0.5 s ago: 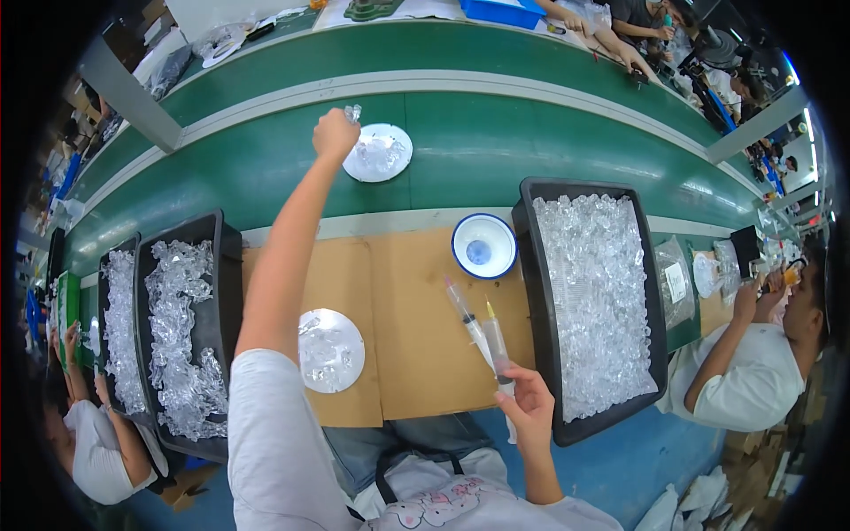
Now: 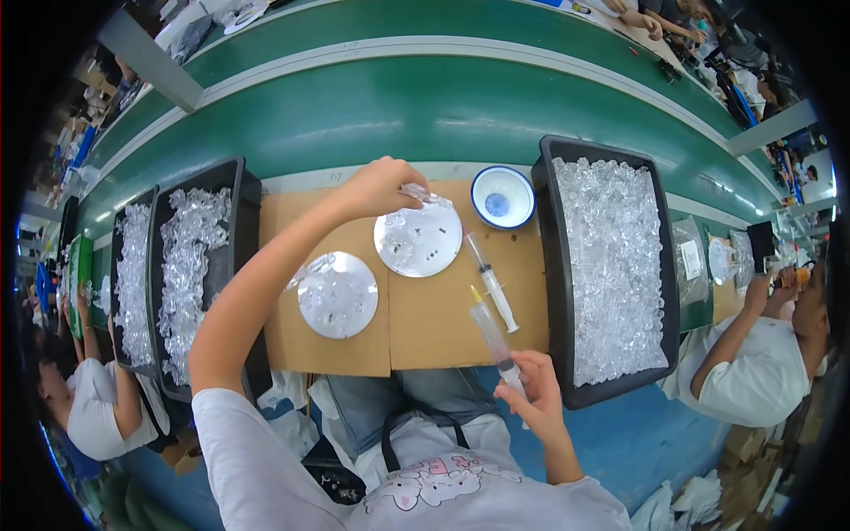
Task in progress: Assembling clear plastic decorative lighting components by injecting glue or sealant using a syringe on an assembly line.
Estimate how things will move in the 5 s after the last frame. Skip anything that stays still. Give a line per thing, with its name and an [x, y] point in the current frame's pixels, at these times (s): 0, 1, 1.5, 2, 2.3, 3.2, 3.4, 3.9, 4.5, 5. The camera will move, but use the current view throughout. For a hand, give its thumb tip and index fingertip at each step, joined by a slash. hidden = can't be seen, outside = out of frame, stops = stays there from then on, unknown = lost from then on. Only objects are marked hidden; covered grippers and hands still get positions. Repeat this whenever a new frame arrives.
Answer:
clear cross ornament on white round base: [335, 293] [293, 343] [247, 415] [232, 429] [227, 433] [221, 451] [210, 463] [282, 234] [343, 128] [304, 178]
syringe with yellow needle: [495, 342] [458, 354] [440, 394] [441, 408] [442, 411] [444, 413] [444, 402] [435, 337] [451, 323] [475, 306]
left hand: [416, 202]/[422, 190] [276, 307]/[274, 293] [234, 399]/[234, 368] [226, 422]/[222, 394] [223, 424]/[218, 398] [232, 429]/[228, 403] [249, 415]/[239, 386] [283, 176]/[280, 173] [335, 116]/[321, 105] [417, 207]/[415, 186]
right hand: [502, 389]/[514, 356] [513, 398]/[473, 396] [527, 435]/[483, 439] [526, 454]/[492, 458] [524, 462]/[494, 462] [527, 467]/[492, 469] [532, 447]/[494, 452] [464, 377]/[452, 363] [474, 355]/[465, 342] [491, 346]/[488, 340]

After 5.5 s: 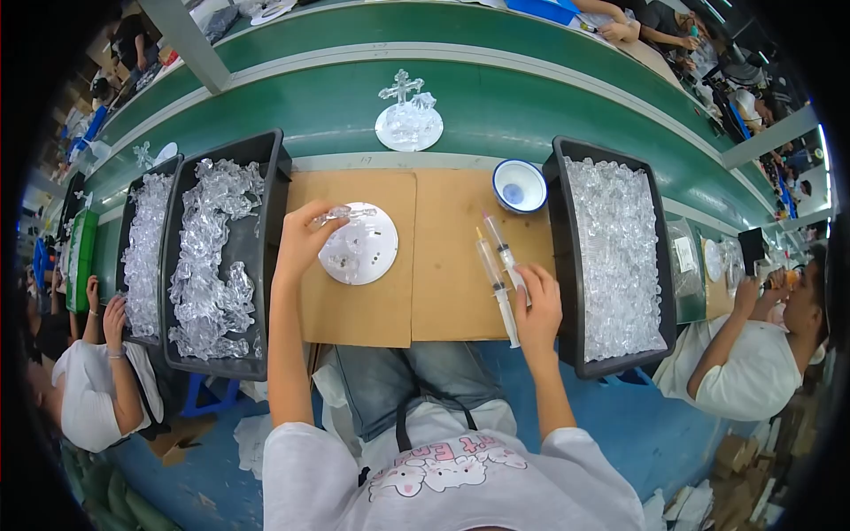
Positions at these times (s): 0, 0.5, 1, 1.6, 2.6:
syringe with pink needle: [506, 255] [512, 254] [545, 222] [548, 213] [537, 201]
left hand: [342, 221]/[341, 210] [392, 260]/[395, 251] [548, 204]/[561, 213] [550, 200]/[557, 203] [545, 194]/[570, 201]
right hand: [523, 286]/[523, 269] [532, 290]/[532, 269] [576, 248]/[560, 243] [575, 217]/[571, 225] [558, 203]/[563, 216]

